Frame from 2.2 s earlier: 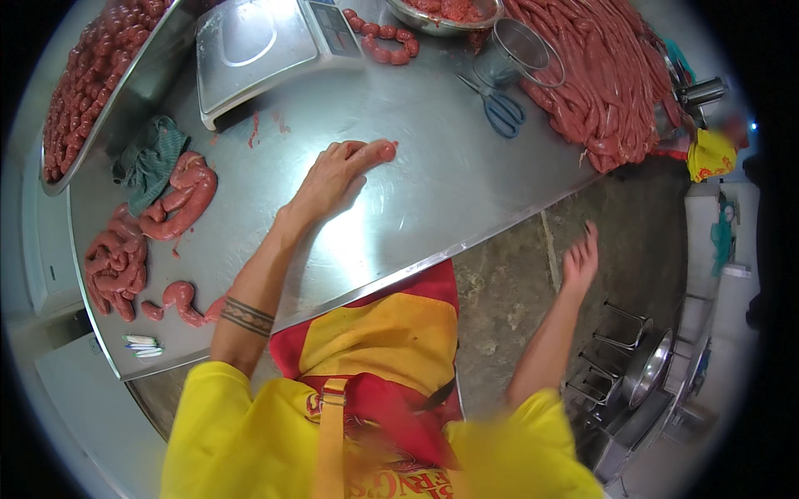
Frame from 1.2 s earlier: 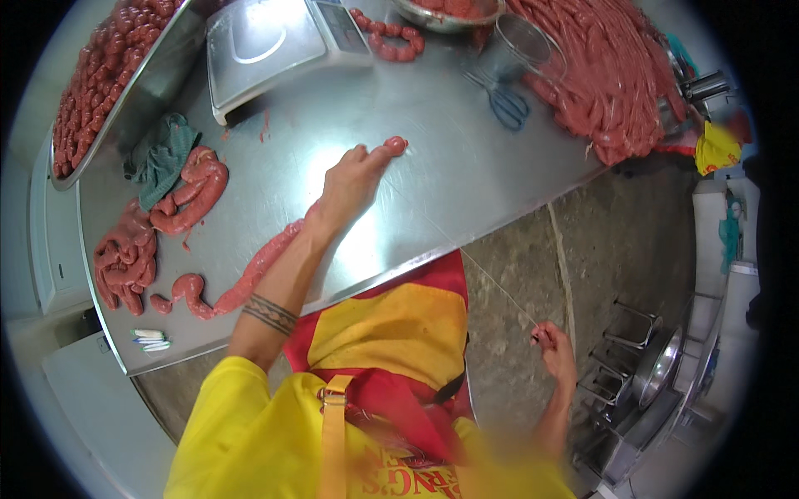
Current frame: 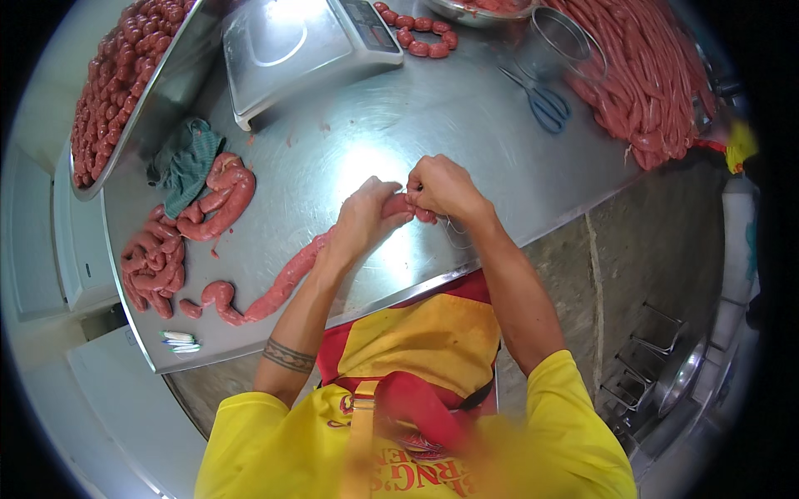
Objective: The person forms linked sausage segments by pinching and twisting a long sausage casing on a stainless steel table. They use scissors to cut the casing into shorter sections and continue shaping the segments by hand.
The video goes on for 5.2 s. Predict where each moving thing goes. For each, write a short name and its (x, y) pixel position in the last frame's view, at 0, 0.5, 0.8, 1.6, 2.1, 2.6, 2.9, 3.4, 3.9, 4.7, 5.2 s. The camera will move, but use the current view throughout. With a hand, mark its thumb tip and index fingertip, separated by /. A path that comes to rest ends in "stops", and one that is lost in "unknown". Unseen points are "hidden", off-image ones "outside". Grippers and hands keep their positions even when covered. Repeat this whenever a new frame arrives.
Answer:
long pink sausage: (306, 258) (299, 263) (300, 260) (344, 231) (340, 231) (327, 259) (333, 233) (322, 234) (325, 236) (321, 240) (331, 230)
thin white string: (443, 225) (463, 203) (536, 296) (415, 183) hidden hidden hidden (499, 229) (563, 228) stops
left hand: (404, 214)/(400, 193) (370, 156)/(370, 153) (372, 149)/(363, 148) (412, 168)/(413, 149) (349, 239)/(330, 208) (333, 281)/(318, 263) (423, 180)/(426, 156) (399, 172)/(408, 163) (403, 171)/(406, 165) (388, 154)/(394, 151) (399, 173)/(403, 167)
right hand: (419, 197)/(423, 203) (529, 246)/(531, 230) (576, 337)/(577, 327) (414, 208)/(415, 195) (506, 241)/(510, 206) (379, 189)/(374, 157) (518, 202)/(530, 186) (493, 238)/(504, 230) (626, 251)/(634, 236) (529, 257)/(545, 237) (601, 285)/(608, 272)

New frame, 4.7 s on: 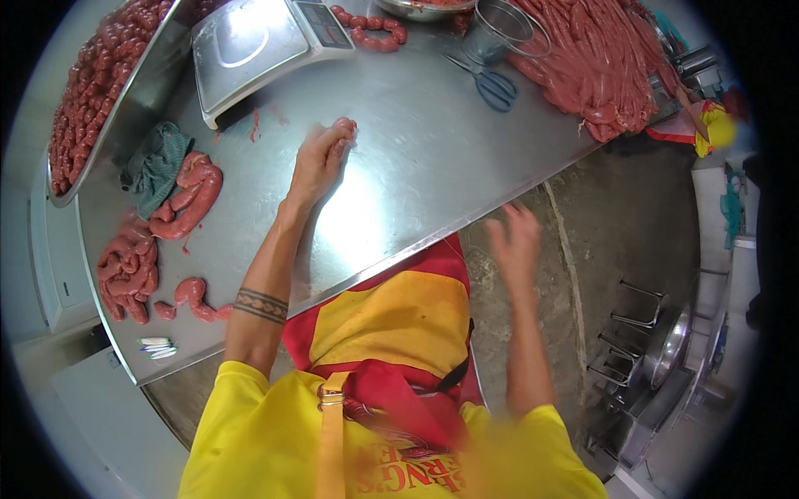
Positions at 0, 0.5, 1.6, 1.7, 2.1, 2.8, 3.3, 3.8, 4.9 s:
long pink sausage: (285, 227) (295, 218) (285, 253) (283, 251) (283, 249) (287, 261) (289, 265) (287, 273) (288, 274)
thin white string: (524, 204) (525, 206) (450, 257) (457, 233) (491, 195) (460, 260) (455, 185) (505, 261) (497, 342)
left hand: (344, 141)/(349, 138) (356, 159)/(359, 154) (343, 164)/(335, 164) (346, 165)/(342, 159) (336, 187)/(349, 163) (340, 186)/(342, 178) (328, 205)/(317, 174) (345, 207)/(349, 201) (350, 231)/(360, 222)
right hand: (491, 233)/(505, 213) (568, 253)/(573, 240) (464, 278)/(470, 222) (541, 299)/(533, 282) (587, 243)/(596, 226) (555, 342)/(541, 339) (473, 174)/(479, 153) (552, 362)/(540, 356) (541, 385)/(536, 381)

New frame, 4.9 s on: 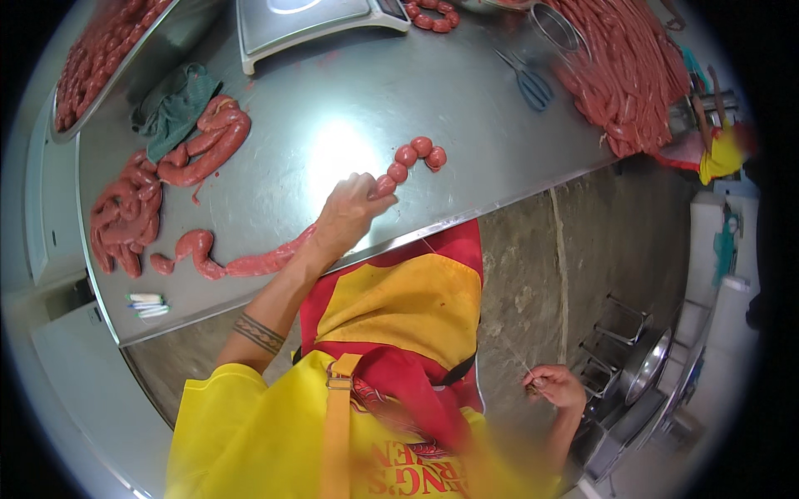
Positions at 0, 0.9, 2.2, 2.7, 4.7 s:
long pink sausage: (307, 236) (301, 235) (293, 243) (307, 196) (302, 209)
thin white string: (499, 331) (537, 252) hidden hidden hidden
left hand: (379, 198)/(391, 191) (369, 187)/(383, 178) (345, 238)/(363, 226) (365, 142)/(360, 147) (362, 190)/(362, 189)
right hand: (537, 378)/(533, 373) (565, 340)/(562, 333) (526, 302)/(525, 291) (450, 138)/(465, 106) (470, 151)/(474, 140)

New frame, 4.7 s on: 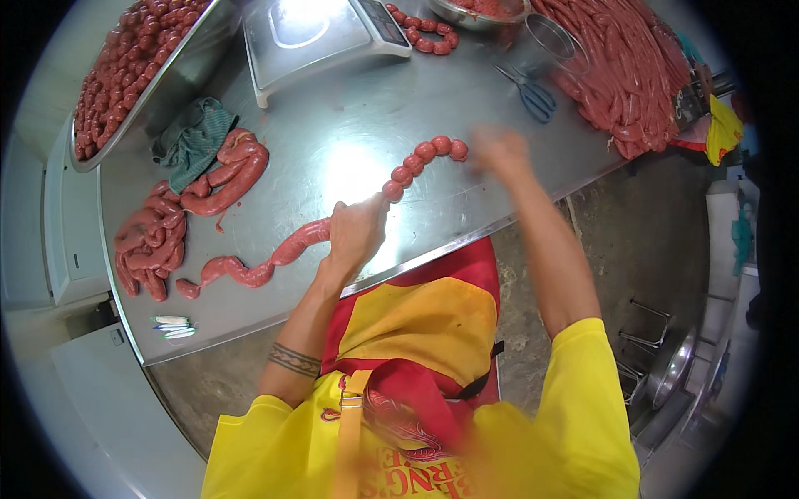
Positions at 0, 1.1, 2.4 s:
left hand: (379, 210)/(379, 208) (381, 210)/(384, 205) (380, 186)/(378, 189)
right hand: (481, 164)/(483, 154) (583, 323)/(588, 312) (488, 163)/(493, 148)

